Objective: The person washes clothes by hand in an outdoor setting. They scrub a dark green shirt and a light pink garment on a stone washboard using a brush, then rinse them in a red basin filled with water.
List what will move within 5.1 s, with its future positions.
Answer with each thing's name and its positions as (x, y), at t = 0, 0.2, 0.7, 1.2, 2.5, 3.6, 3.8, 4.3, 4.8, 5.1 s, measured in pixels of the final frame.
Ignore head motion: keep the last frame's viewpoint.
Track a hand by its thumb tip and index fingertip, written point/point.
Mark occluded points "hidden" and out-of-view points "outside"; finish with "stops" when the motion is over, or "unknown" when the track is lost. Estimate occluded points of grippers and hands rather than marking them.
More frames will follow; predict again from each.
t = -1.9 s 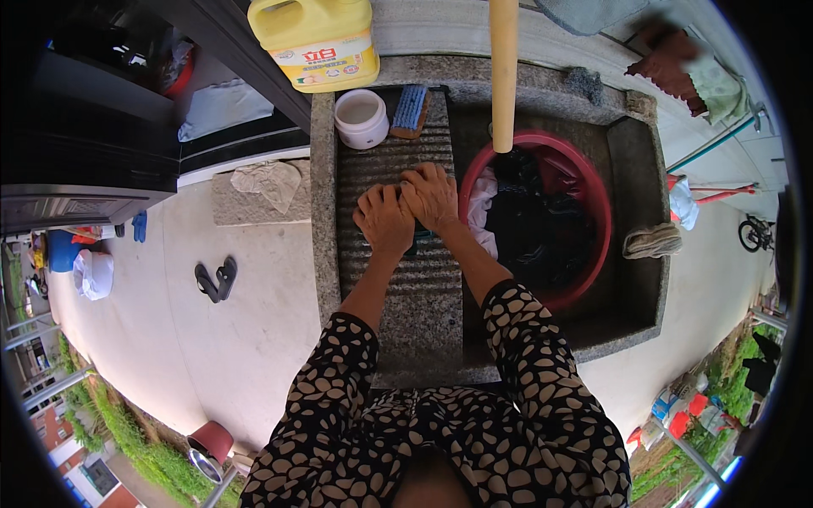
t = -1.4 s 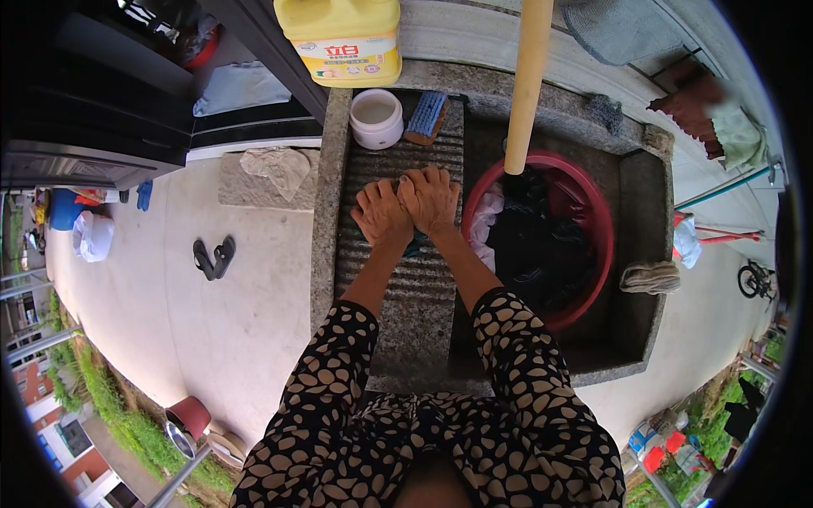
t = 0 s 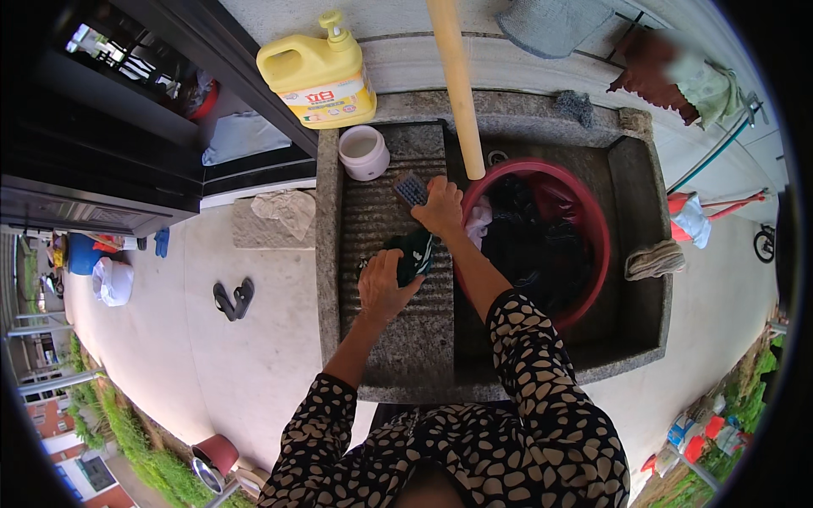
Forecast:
dark green shirt with white lettering: (409, 254) (401, 269) (374, 222) (417, 253) (408, 278) (412, 278) (407, 287) (402, 279) (406, 269) (410, 287)
wooden scrub brush with blue bristles: (413, 192) (414, 201) (463, 276) (509, 253) (407, 203) (435, 197) (416, 256) (492, 232) (398, 318) (422, 201)
left hand: (419, 276)/(400, 255) (406, 274)/(382, 251) (338, 200)/(324, 190) (399, 313)/(386, 296) (419, 361)/(423, 358) (420, 369)/(410, 355) (415, 364)/(405, 349) (409, 367)/(402, 353) (408, 375)/(415, 363) (414, 379)/(419, 366)
right hand: (414, 211)/(432, 183) (417, 229)/(438, 198) (460, 271)/(459, 251) (509, 245)/(512, 232) (402, 221)/(398, 193) (420, 191)/(422, 173) (411, 254)/(410, 226) (483, 234)/(495, 209) (415, 316)/(403, 292) (420, 225)/(416, 200)

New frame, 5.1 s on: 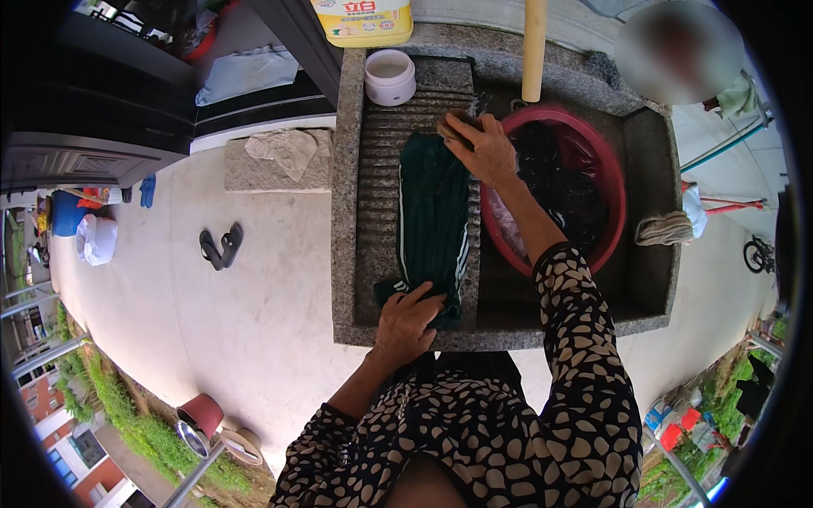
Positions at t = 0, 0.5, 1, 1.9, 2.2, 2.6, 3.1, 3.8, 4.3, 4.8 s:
dark green shirt with white lettering: (432, 222) (437, 227) (431, 216) (433, 127) (433, 170) (422, 176) (432, 183) (436, 211) (441, 205) (442, 194)
wooden scrub brush with blue bristles: (457, 127) (426, 120) (460, 112) (525, 216) (531, 221) (410, 227) (394, 236) (452, 126) (445, 150) (435, 121)
left hand: (432, 325)/(439, 311) (442, 320)/(434, 306) (431, 314)/(419, 309) (386, 152)/(391, 96) (433, 251)/(443, 254) (430, 286)/(436, 271) (451, 306)/(441, 307) (452, 296)/(437, 298) (462, 267)/(456, 228) (457, 267)/(457, 227)
right hand: (447, 157)/(445, 129) (416, 147)/(413, 121) (445, 127)/(449, 101) (521, 212)/(530, 193) (525, 212)/(532, 194) (418, 235)/(412, 205) (405, 223)/(391, 195) (443, 147)/(445, 119) (444, 164)/(440, 136) (431, 140)/(430, 110)

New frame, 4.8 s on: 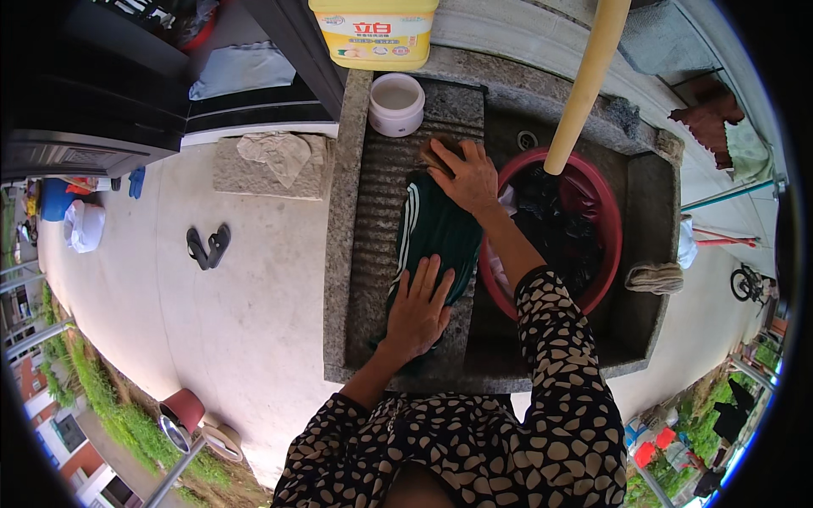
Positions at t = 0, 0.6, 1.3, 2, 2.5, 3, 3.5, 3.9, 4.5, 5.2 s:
dark green shirt with white lettering: (440, 235) (439, 275) (434, 271) (429, 270) (431, 276) (431, 277) (427, 271) (481, 239) (424, 256) (429, 232)
wooden scrub brush with blue bristles: (440, 155) (458, 121) stops
left hand: (448, 309)/(452, 272) (449, 314)/(433, 264) (441, 292)/(405, 246) (440, 293)/(401, 246) (447, 299)/(400, 246) (445, 299)/(400, 244) (428, 286)/(399, 256) (417, 273)/(411, 271) (430, 263)/(420, 255) (434, 214)/(424, 218)
right hand: (433, 175)/(435, 143) (413, 216)/(422, 200) (420, 210)/(432, 208) (420, 225)/(424, 217) (415, 226)/(415, 212) (407, 234)/(418, 226) (413, 232)/(422, 210) (516, 233)/(512, 197) (434, 267)/(436, 264) (435, 213)/(437, 214)

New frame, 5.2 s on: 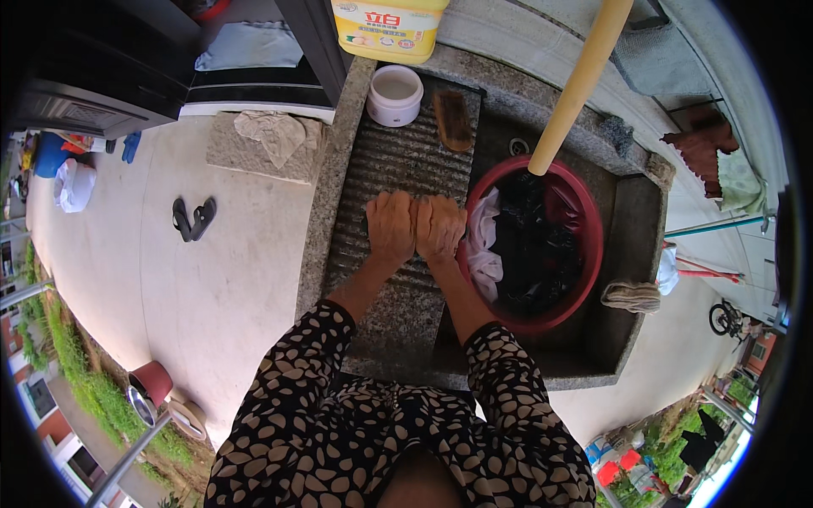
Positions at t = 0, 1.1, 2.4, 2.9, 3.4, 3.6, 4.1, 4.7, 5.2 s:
dark green shirt with white lettering: (415, 222) (425, 212) (397, 246) (418, 233) (480, 280) (523, 294) (569, 291) (551, 255) (513, 251)
left hand: (422, 205)/(412, 208) (422, 169)/(414, 166) (410, 256)/(402, 259) (415, 171)/(415, 199) (418, 213)/(419, 196) (445, 213)/(436, 186) (574, 303)/(586, 254) (528, 221)/(507, 189) (488, 240)/(498, 210)
right hand: (424, 204)/(425, 206) (433, 167)/(440, 169) (406, 255)/(411, 255) (415, 215)/(434, 191) (573, 307)/(559, 306) (622, 326)/(620, 322) (591, 300)/(596, 264) (595, 247)/(600, 236) (531, 223)/(541, 206)

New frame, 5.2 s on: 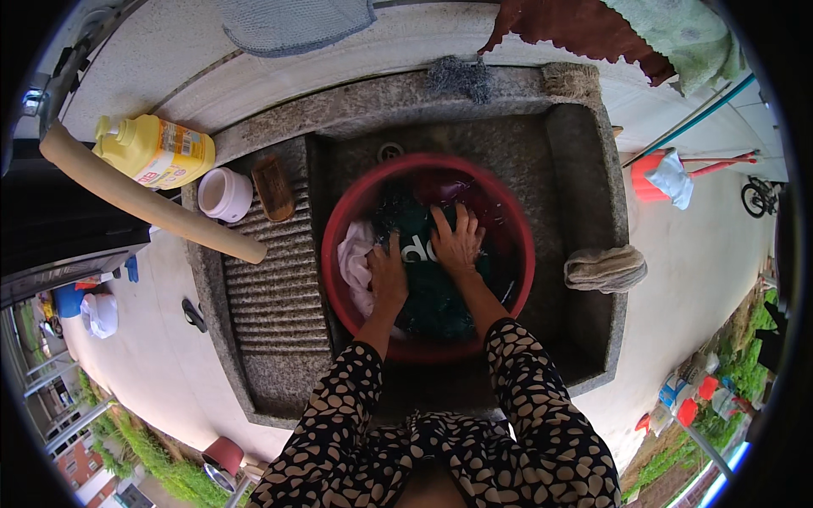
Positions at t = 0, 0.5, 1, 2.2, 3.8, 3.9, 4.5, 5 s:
dark green shirt with white lettering: (426, 267) (428, 265) (414, 290) (432, 273) (424, 259) (421, 252) (417, 273) (416, 285)
left hand: (397, 264)/(393, 230) (378, 252)/(376, 231) (383, 256)/(409, 248) (399, 259)/(391, 244) (397, 250)/(378, 229) (411, 256)/(396, 234) (368, 249)/(388, 241) (364, 243)/(394, 233)
right hand: (436, 227)/(435, 205) (474, 218)/(465, 209) (373, 245)/(390, 248) (465, 234)/(469, 224) (456, 207)/(467, 193) (447, 231)/(449, 208) (362, 275)/(376, 274) (407, 246)/(414, 234)

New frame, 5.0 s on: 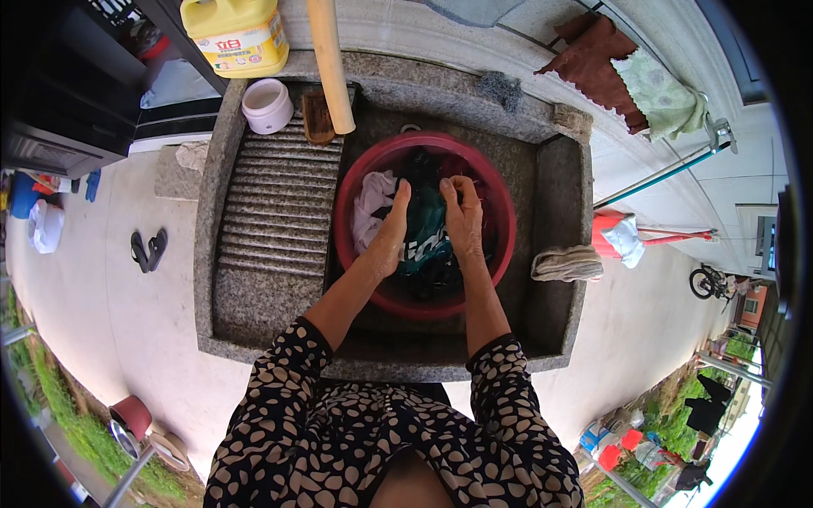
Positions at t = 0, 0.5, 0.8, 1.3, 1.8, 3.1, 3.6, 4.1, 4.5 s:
dark green shirt with white lettering: (426, 229) (516, 197) (473, 213) (413, 226) (406, 219) (433, 229) (414, 228) (391, 226) (414, 231)
left hand: (396, 179)/(409, 188) (441, 245)/(444, 191) (397, 205)/(395, 200) (399, 230)/(392, 207) (380, 201)/(407, 197) (401, 202)/(411, 204) (386, 240)/(389, 208) (374, 198)/(401, 197) (398, 202)/(416, 199)
right hand: (437, 186)/(439, 183) (574, 190)/(561, 164) (557, 199)/(544, 184) (435, 230)/(441, 207) (380, 244)/(402, 229) (469, 208)/(485, 202) (438, 231)/(438, 203) (387, 270)/(382, 254) (411, 188)/(422, 201)

